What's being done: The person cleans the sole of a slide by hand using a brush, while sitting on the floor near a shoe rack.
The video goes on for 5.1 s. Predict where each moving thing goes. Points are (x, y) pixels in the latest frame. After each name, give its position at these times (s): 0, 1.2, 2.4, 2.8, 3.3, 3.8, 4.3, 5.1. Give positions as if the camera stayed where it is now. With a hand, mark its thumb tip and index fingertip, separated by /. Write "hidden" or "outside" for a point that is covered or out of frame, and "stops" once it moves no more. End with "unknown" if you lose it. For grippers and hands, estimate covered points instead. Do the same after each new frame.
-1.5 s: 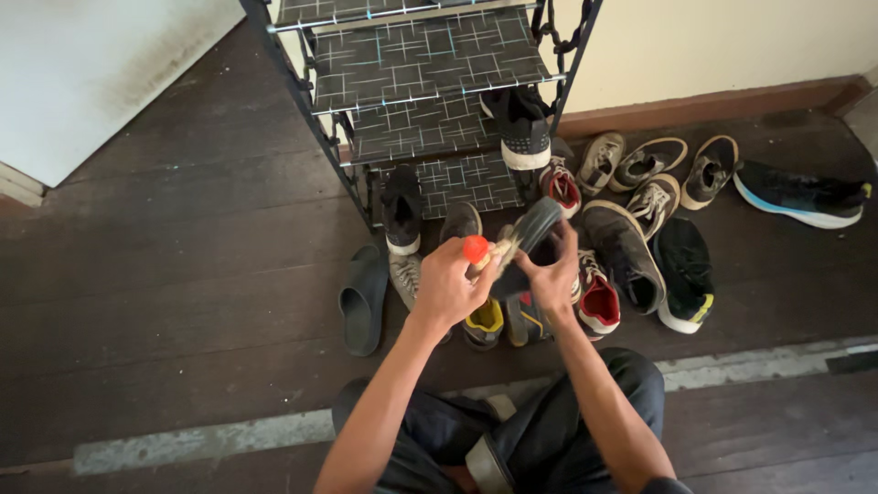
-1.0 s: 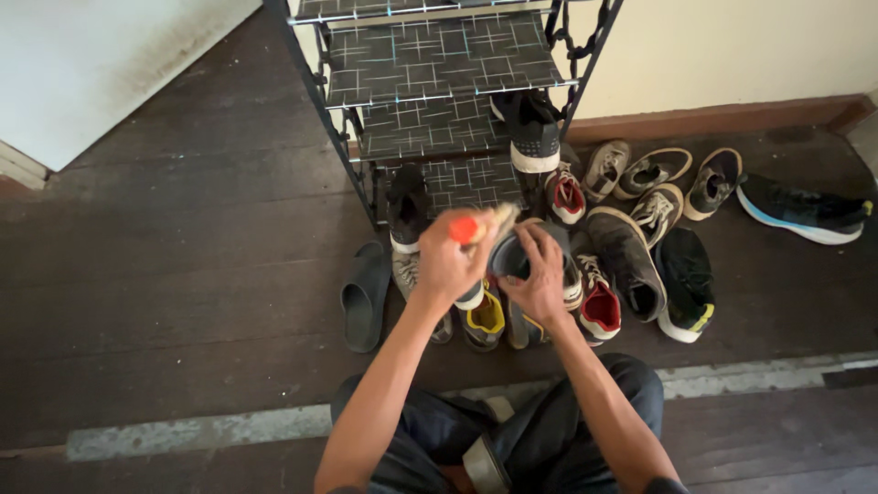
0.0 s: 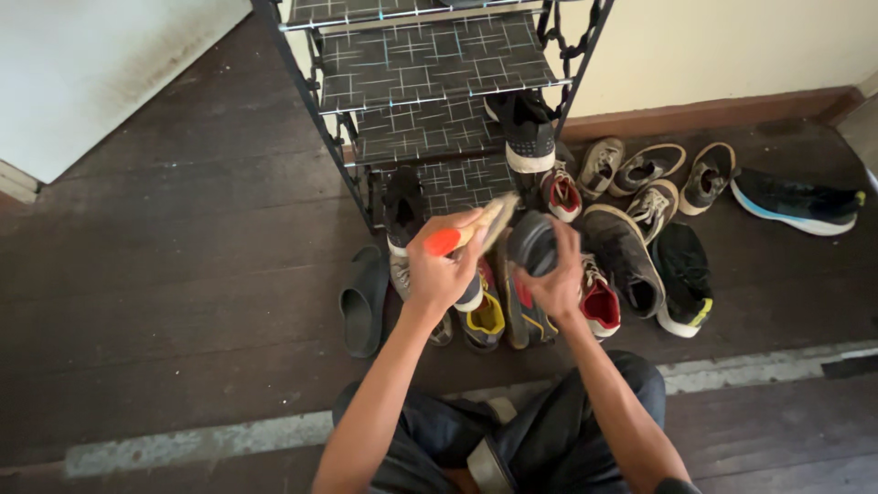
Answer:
paintbrush with red-tipped handle: (477, 226) (500, 282) (438, 236) (494, 250) (447, 232) (458, 238) (490, 250) (453, 247)
dark gray slide sandal: (532, 243) (520, 240) (520, 250) (547, 258) (527, 252) (533, 250) (553, 261) (531, 257)
left hand: (481, 232)/(477, 216) (507, 279)/(510, 266) (439, 225)/(439, 226) (491, 229)/(492, 226) (452, 221)/(451, 217) (452, 218)/(454, 226) (482, 227)/(486, 224) (439, 224)/(445, 227)
right hand: (517, 267)/(550, 217) (502, 264)/(535, 208) (529, 286)/(563, 230) (520, 295)/(548, 234) (526, 289)/(561, 232) (525, 286)/(566, 228) (515, 290)/(548, 234) (536, 302)/(533, 245)

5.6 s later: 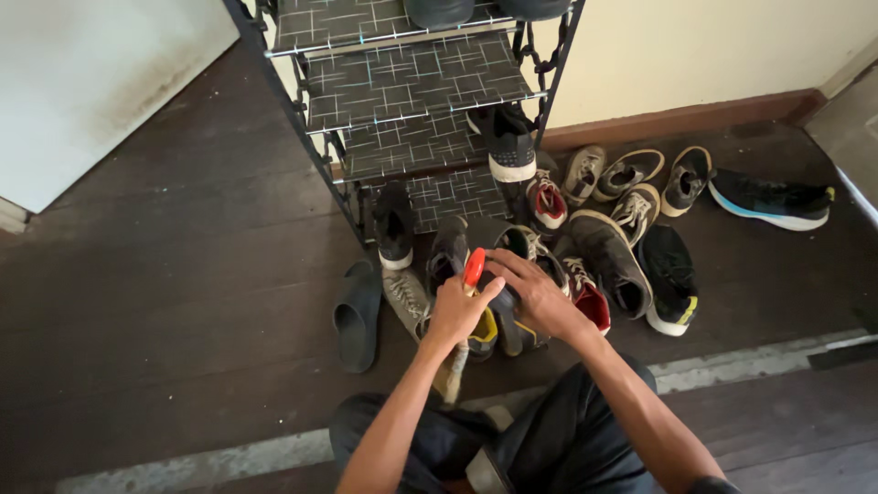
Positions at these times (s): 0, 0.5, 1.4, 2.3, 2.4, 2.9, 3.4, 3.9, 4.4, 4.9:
paintbrush with red-tipped handle: (457, 351) (484, 363) (433, 270) (442, 186) (442, 187) (433, 199) (422, 230) (398, 246) (309, 271) (260, 311)
dark gray slide sandal: (494, 261) (496, 248) (556, 170) (511, 71) (507, 71) (505, 57) (501, 56) (502, 71) stops
left hand: (503, 284)/(482, 286) (496, 297)/(491, 294) (454, 219)/(446, 208) (464, 126)/(455, 117) (463, 126)/(454, 118) (451, 136)/(446, 126) (431, 167)/(437, 167) (395, 218)/(397, 218) (283, 265)/(298, 260) (233, 316)/(243, 304)
right hand: (518, 306)/(484, 263) (524, 277)/(536, 258) (550, 238)/(604, 173) (487, 112)/(536, 67) (483, 112)/(529, 66) (484, 81)/(521, 45) (482, 76)/(517, 40) (520, 160)/(535, 136) (470, 221)/(483, 194) (357, 322)/(382, 297)

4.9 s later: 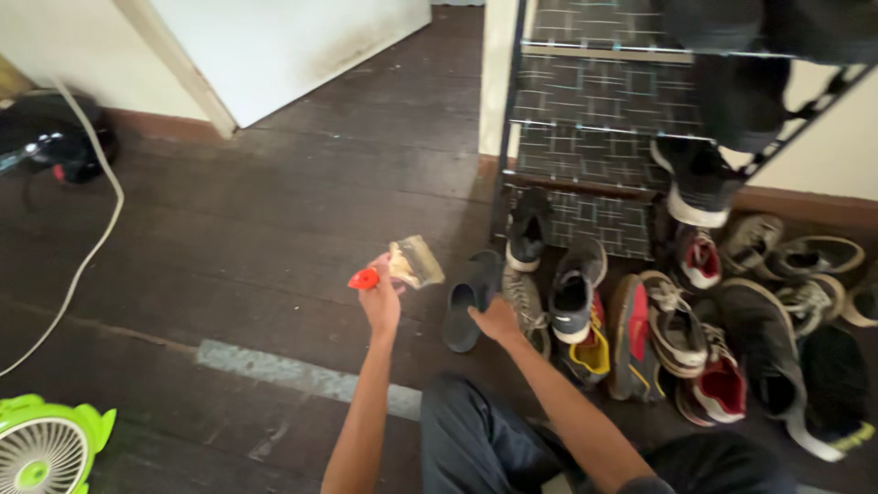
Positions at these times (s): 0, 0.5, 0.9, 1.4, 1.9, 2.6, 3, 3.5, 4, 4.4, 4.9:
paintbrush with red-tipped handle: (401, 266) (405, 277) (473, 276) (527, 286) (571, 243) (512, 233) (552, 262) (498, 208) (564, 292) (520, 197) (544, 277)
dark gray slide sandal: (471, 301) (472, 295) (509, 256) (569, 265) (603, 281) (581, 284) (586, 274) (570, 289) (600, 264) (586, 283) (598, 267)
left hand: (380, 262)/(388, 255) (389, 273)/(395, 267) (478, 277)/(475, 268) (535, 290)/(527, 276) (571, 258)/(565, 229) (505, 214)/(500, 228) (550, 262)/(550, 259) (494, 199)/(494, 207) (563, 280)/(560, 275) (516, 209)/(514, 199) (532, 262)/(536, 261)
right hand: (469, 307)/(497, 292) (488, 297)/(499, 299) (524, 272)/(523, 262) (559, 287)/(585, 262) (592, 297)/(623, 266) (564, 308)/(607, 268) (566, 297)/(614, 264) (558, 320)/(602, 272) (589, 311)/(629, 268) (587, 314)/(610, 273) (607, 295)/(614, 272)

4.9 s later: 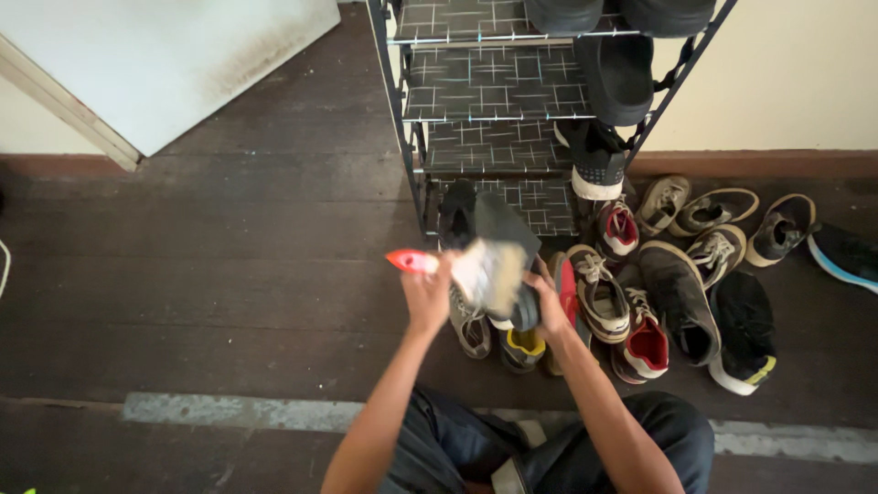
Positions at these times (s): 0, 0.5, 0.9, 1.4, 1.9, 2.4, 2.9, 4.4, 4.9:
paintbrush with red-tipped handle: (464, 270) (492, 286) (428, 227) (486, 288) (470, 262) (426, 271) (425, 250) (426, 242) (421, 258)
dark gray slide sandal: (509, 255) (507, 254) (510, 262) (510, 257) (499, 270) (507, 262) (500, 265) (496, 274) (503, 261)
left hand: (450, 258)/(455, 256) (482, 284)/(483, 277) (426, 236)/(424, 225) (480, 273)/(485, 274) (458, 252)/(462, 247) (412, 261)/(415, 264) (407, 241)/(411, 242) (408, 232)/(411, 232) (409, 248)/(410, 250)
right hand: (527, 279)/(534, 256) (537, 273)/(523, 267) (552, 272)/(508, 264) (551, 270)/(516, 269) (521, 275)/(499, 273) (529, 280)/(509, 273) (518, 281)/(508, 268) (511, 286)/(508, 278) (525, 276)/(519, 261)

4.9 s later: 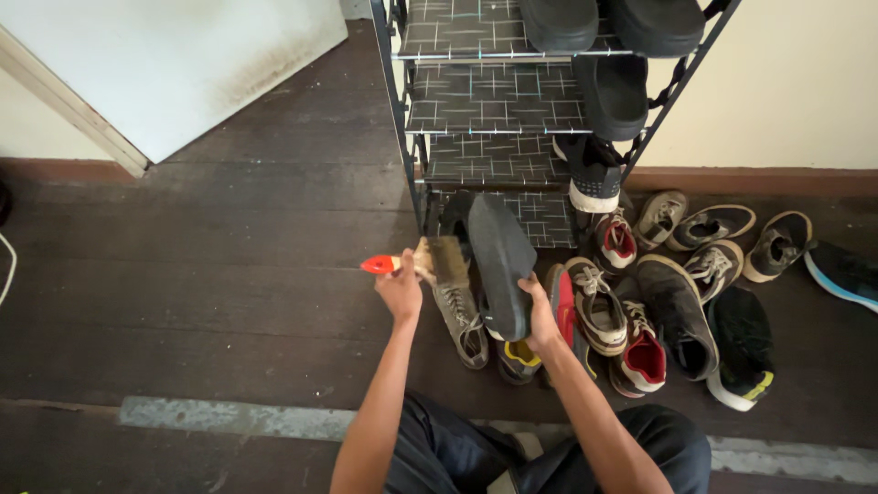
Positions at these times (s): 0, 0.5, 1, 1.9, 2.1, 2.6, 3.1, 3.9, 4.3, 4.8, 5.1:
paintbrush with red-tipped handle: (420, 262) (414, 252) (447, 240) (662, 308) (700, 319) (694, 318) (708, 298) (775, 354) (742, 234) (712, 292) (698, 242)
dark gray slide sandal: (501, 266) (494, 270) (516, 287) (755, 360) (768, 377) (800, 374) (776, 360) (790, 357) (734, 342) (746, 319) (703, 322)
left hand: (408, 252)/(410, 254) (398, 241)/(396, 244) (429, 230)/(435, 231) (659, 292)/(652, 292) (704, 302)/(701, 304) (698, 303)/(683, 306) (696, 275)/(698, 279) (774, 348)/(778, 346) (739, 240)/(740, 231) (709, 270)/(711, 275) (702, 244)/(703, 241)
right hand: (522, 282)/(517, 267) (515, 286)/(510, 271) (532, 297)/(528, 284) (770, 397)/(776, 380) (777, 404)/(790, 397) (808, 409)/(811, 396) (786, 387)/(778, 374) (807, 384)/(768, 364) (755, 373)/(743, 365) (768, 348)/(728, 338) (729, 347)/(695, 341)

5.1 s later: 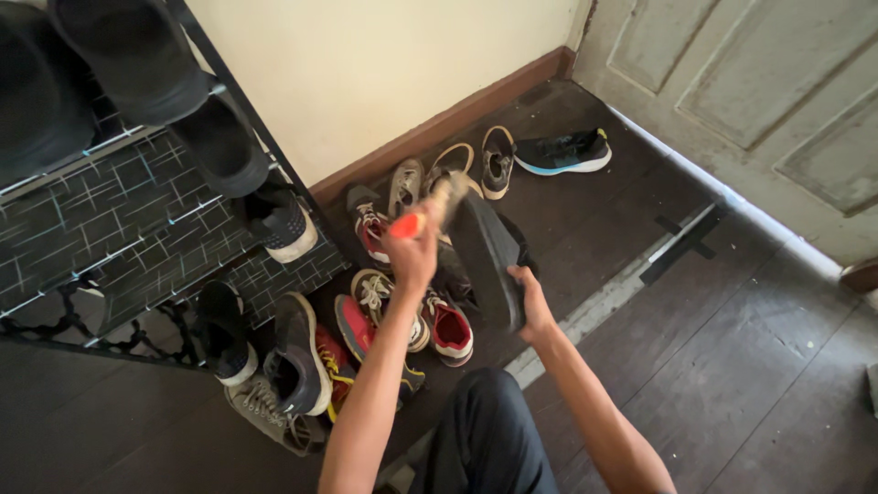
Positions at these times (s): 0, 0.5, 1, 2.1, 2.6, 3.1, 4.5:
paintbrush with red-tipped handle: (431, 210) (431, 246) (427, 278) (246, 392) (198, 393) (127, 417) (234, 410)
dark gray slide sandal: (488, 258) (491, 252) (466, 253) (307, 338) (270, 351) (256, 372) (275, 338)
left hand: (433, 211)/(434, 206) (417, 230)/(420, 227) (416, 270)/(421, 264) (218, 390)/(226, 384) (197, 400)/(190, 393) (126, 416)/(123, 410) (196, 419)/(210, 412)
right hand: (514, 267)/(494, 276) (513, 261)/(497, 271) (489, 258)/(469, 265) (323, 332)/(315, 349) (292, 342)/(281, 357) (283, 357)/(271, 371) (302, 336)/(290, 347)

